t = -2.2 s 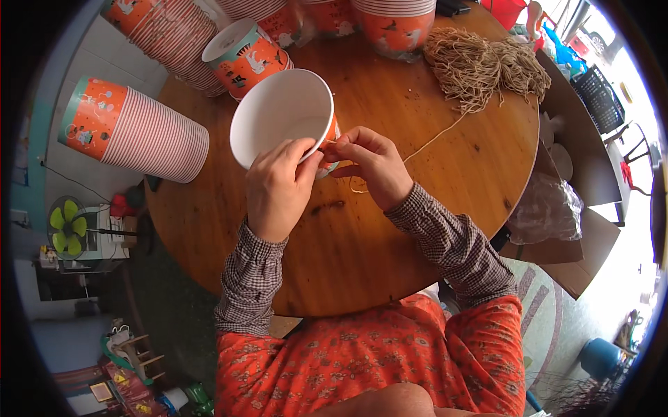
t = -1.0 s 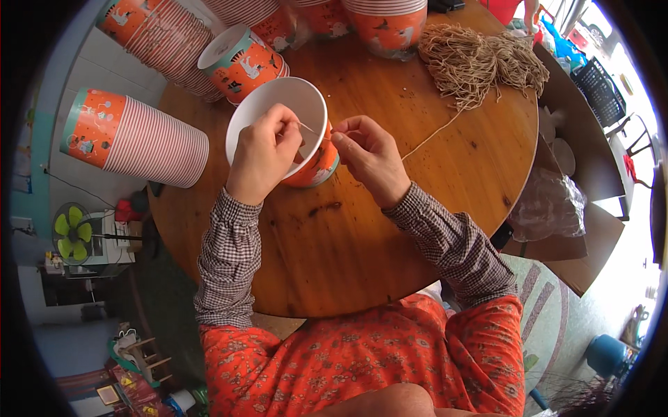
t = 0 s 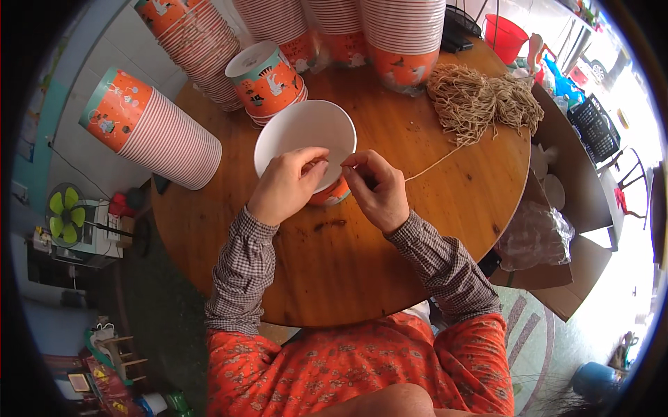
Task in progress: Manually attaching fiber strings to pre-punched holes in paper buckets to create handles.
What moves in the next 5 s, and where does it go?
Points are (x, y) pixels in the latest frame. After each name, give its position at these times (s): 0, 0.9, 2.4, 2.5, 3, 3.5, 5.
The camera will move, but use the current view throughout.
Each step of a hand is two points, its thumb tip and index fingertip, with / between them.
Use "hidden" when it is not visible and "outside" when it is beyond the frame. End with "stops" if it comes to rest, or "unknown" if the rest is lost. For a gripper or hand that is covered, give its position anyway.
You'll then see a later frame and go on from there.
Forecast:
tan fiber string: (407, 179) (404, 181) (407, 183) (406, 183) (404, 182) (401, 184) (341, 181)
left hand: (317, 162)/(322, 147) (332, 175)/(335, 173) (316, 146)/(322, 142) (307, 148)/(313, 138) (309, 150)/(309, 144) (338, 162)/(340, 163) (321, 157)/(320, 155)
right hand: (346, 172)/(347, 165) (346, 168)/(344, 161) (342, 173)/(341, 174) (342, 173)/(342, 174) (338, 179)/(338, 179) (337, 182)/(338, 175) (373, 185)/(378, 170)

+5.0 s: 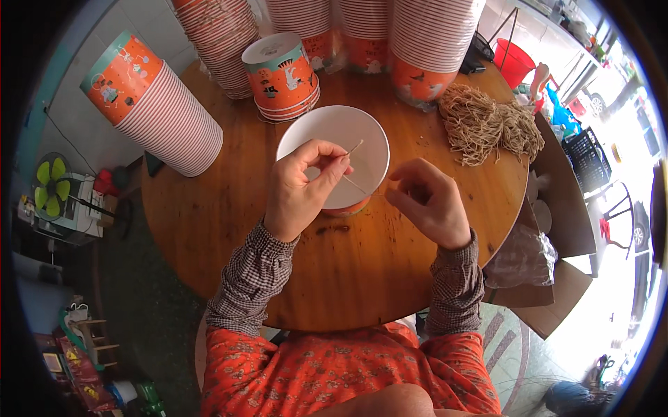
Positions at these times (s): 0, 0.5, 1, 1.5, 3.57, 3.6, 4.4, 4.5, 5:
orange paper bucket with white interior: (334, 160) (318, 151) (325, 156) (325, 152) (337, 153) (337, 153) (332, 151) (324, 149) (335, 152)
tan fiber string: (360, 188) (381, 207) (366, 215) (368, 214) (369, 217) (369, 217) (370, 217) (370, 217) (377, 201)
left hand: (344, 160)/(342, 158) (353, 166)/(356, 162) (365, 176)/(368, 179) (361, 169)/(366, 169) (371, 177)/(370, 172) (369, 174)/(368, 169) (367, 166)/(370, 161) stops
right hand: (390, 195)/(396, 180) (375, 181)/(371, 167) (380, 156)/(383, 143) (378, 182)/(379, 171) (395, 165)/(391, 159) (398, 163)/(394, 156) (400, 161)/(398, 156) (398, 164)/(399, 158) (405, 164)/(407, 157)

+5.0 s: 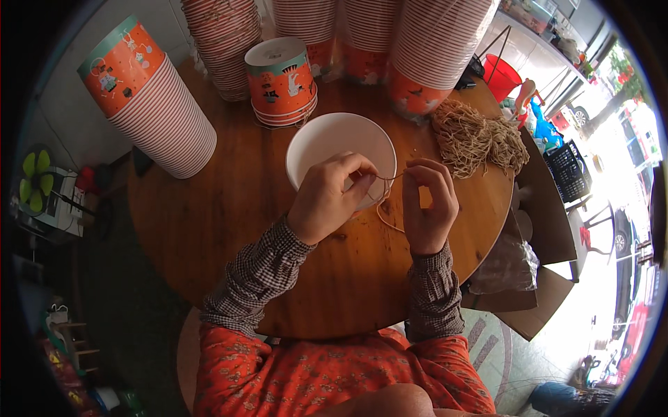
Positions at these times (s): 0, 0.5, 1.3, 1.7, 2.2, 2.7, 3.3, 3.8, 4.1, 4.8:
tan fiber string: (380, 212) (380, 213) (381, 215) (383, 216) (384, 216) (376, 192) (383, 213) stops
left hand: (369, 178)/(372, 171) (378, 185)/(379, 183) (376, 179)/(381, 183) (374, 181)/(377, 176) (375, 179)/(377, 176) (372, 181)/(372, 176) (374, 188)/(376, 181) stops
right hand: (408, 177)/(411, 171) (390, 192)/(390, 185) (383, 187)/(386, 180) (384, 188)/(386, 180) (386, 189)/(388, 184) (381, 192)/(385, 188) (387, 185)/(390, 181) (384, 186)/(387, 180) (380, 188)/(385, 174) (390, 182)/(390, 176)

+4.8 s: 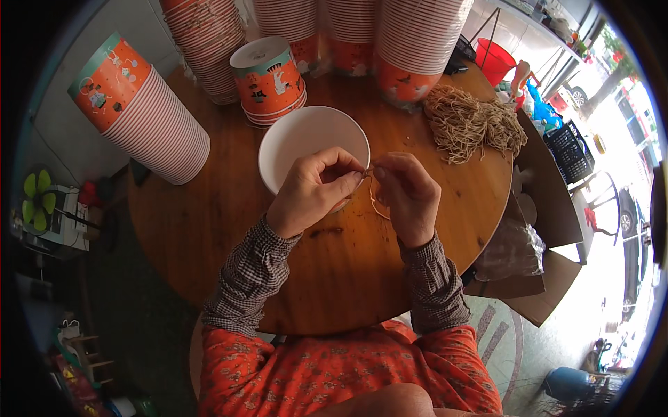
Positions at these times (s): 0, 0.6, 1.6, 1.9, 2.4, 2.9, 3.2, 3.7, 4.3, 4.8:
orange paper bucket with white interior: (315, 157) (314, 158) (313, 158) (316, 157) (307, 170) (333, 174) (352, 181) (359, 184) (320, 212) (320, 206)
tan fiber string: (373, 199) (366, 172) (373, 201) (382, 182) (411, 198) (404, 223) (403, 197) (403, 182) (374, 142) (349, 181)
left hand: (359, 174)/(361, 174) (358, 170)/(357, 169) (364, 183)/(368, 176) (354, 177)/(355, 173) (348, 197)/(347, 195) (362, 222)/(360, 217) (363, 233)/(361, 228) (367, 249)/(369, 239) (280, 174)/(288, 175) (342, 197)/(352, 195)
right hand: (379, 172)/(378, 165) (381, 169)/(380, 166) (380, 177)/(386, 167) (402, 173)/(414, 157) (470, 185)/(483, 162) (443, 218)/(445, 198) (443, 137)/(436, 121) (561, 42)/outside (519, 82)/(508, 62) (370, 158)/(365, 145)

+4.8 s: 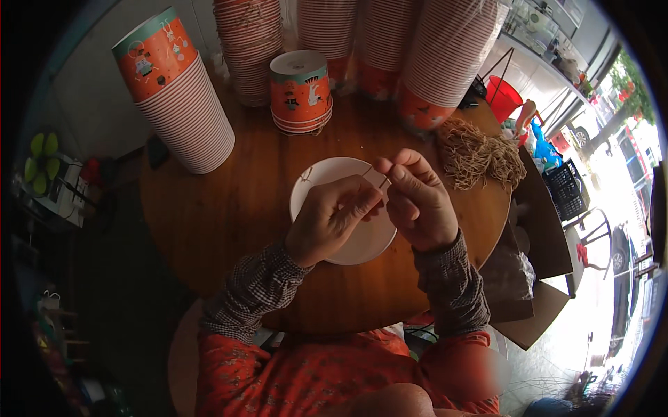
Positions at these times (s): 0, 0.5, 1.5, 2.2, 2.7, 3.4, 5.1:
orange paper bucket with white interior: (343, 211) (343, 211) (335, 202) (349, 182) (339, 179) (321, 173) (331, 172)
tan fiber string: (382, 186) (374, 184) (392, 177) (390, 157) (378, 137) (357, 133) (362, 129)
left hand: (375, 197)/(381, 199) (367, 182)/(358, 180) (369, 258)/(368, 236) (347, 176)/(349, 165) (356, 188)/(362, 176) (354, 195)/(358, 184) (349, 191)/(345, 191)
right hand: (402, 168)/(399, 156) (381, 190)/(382, 178) (466, 156)/(464, 154) (365, 222)/(365, 213) (360, 230)/(361, 219) (355, 228)/(359, 216) (367, 191)/(370, 188)

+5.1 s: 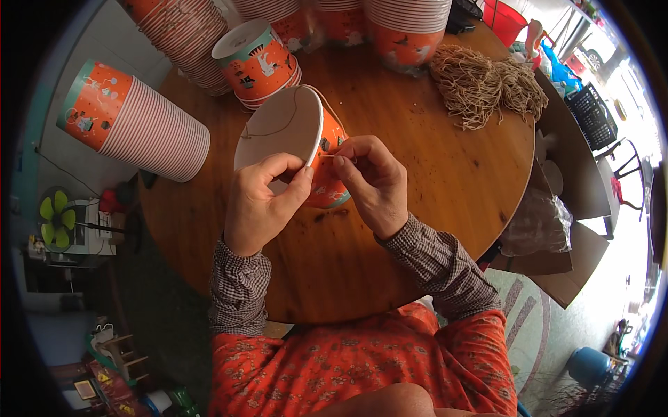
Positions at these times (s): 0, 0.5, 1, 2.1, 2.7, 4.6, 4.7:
orange paper bucket with white interior: (295, 148) (296, 149) (285, 157) (278, 165) (286, 158) (279, 171) (280, 171)
tan fiber string: (310, 90) (312, 90) (297, 96) (285, 103) (318, 110) (297, 142) (297, 142)
left hand: (308, 171)/(305, 171) (313, 174)/(310, 173) (324, 166)/(325, 151) (326, 161)/(326, 157) (322, 157)/(320, 151) (333, 186)/(338, 184) (333, 187)/(338, 185)

